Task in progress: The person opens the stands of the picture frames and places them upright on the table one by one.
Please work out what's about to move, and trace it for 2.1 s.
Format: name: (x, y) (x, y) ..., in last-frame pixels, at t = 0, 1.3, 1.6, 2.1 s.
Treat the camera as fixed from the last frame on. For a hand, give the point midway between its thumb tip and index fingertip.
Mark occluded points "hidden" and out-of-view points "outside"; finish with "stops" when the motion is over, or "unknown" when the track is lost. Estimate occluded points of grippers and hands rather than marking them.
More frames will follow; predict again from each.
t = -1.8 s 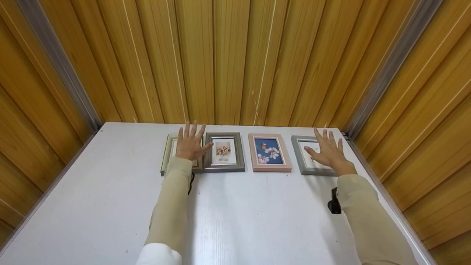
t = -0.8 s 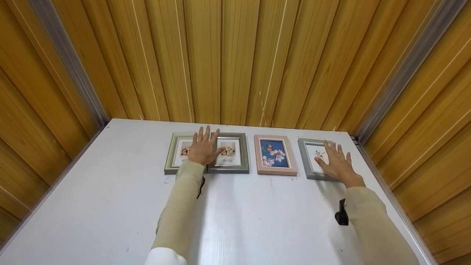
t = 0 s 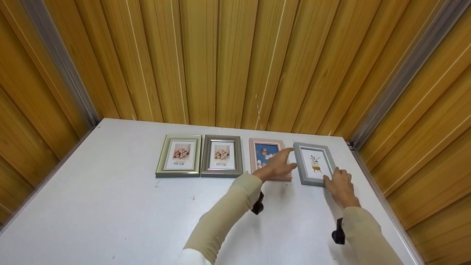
left hand: (299, 159) (324, 177) (317, 172) (301, 159)
right hand: (337, 175) (340, 187) (343, 184) (334, 169)

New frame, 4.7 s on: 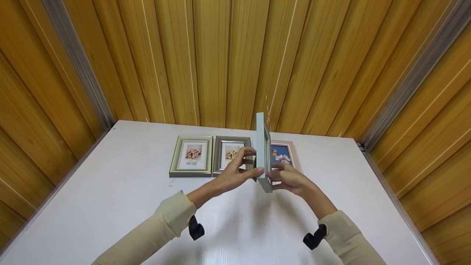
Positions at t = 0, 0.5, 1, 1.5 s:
blue-grey picture frame with plant print: (263, 152) (265, 154) (272, 157) (276, 159)
left hand: (264, 163) (265, 169) (260, 171) (258, 170)

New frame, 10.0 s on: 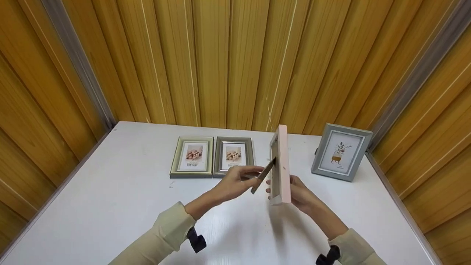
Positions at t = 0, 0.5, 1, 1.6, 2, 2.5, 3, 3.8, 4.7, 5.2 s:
pink picture frame with blue floral print: (280, 164) (281, 166) (276, 163) (274, 156) (278, 148) (286, 138) (290, 143) stops
left hand: (267, 179) (260, 177) (267, 170) (256, 163) (258, 154) (269, 144) (273, 149) (255, 154) (221, 161) (227, 165)
right hand: (276, 180) (277, 181) (287, 176) (294, 168) (299, 160) (307, 152) (307, 159) (302, 174) (258, 173) (255, 175)

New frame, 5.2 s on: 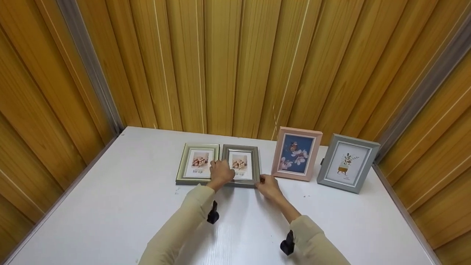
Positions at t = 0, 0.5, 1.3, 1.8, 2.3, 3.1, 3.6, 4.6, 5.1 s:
dark silver picture frame: (240, 165) (244, 167) (247, 162) (251, 168) (258, 166) (277, 172) (278, 171) (280, 174) (268, 169)
left hand: (233, 173) (238, 176) (229, 160) (239, 170) (255, 170) (276, 181) (275, 189) (257, 175) (258, 169)
right hand: (261, 183) (265, 186) (270, 184) (273, 182) (271, 183) (274, 186) (274, 188) (275, 192) (281, 188)

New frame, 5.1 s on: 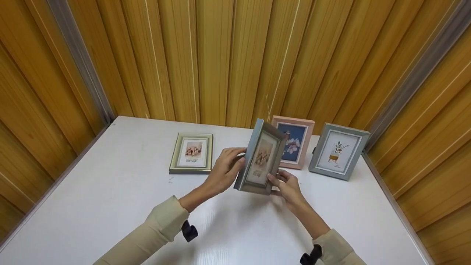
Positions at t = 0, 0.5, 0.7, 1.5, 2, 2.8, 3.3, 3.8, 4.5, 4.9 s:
dark silver picture frame: (261, 158) (252, 156) (248, 153) (243, 135) stops
pale gold picture frame: (192, 152) (192, 152) (192, 152) (192, 152) (192, 152) (193, 152) (194, 152) (198, 155) (202, 156) (213, 161)
left hand: (251, 157) (234, 161) (230, 158) (228, 138) (229, 143) (180, 156) (180, 160) unknown
right hand: (274, 176) (274, 171) (272, 167) (262, 151) (262, 154) (234, 167) (220, 173) (222, 171) (229, 166) (238, 170)

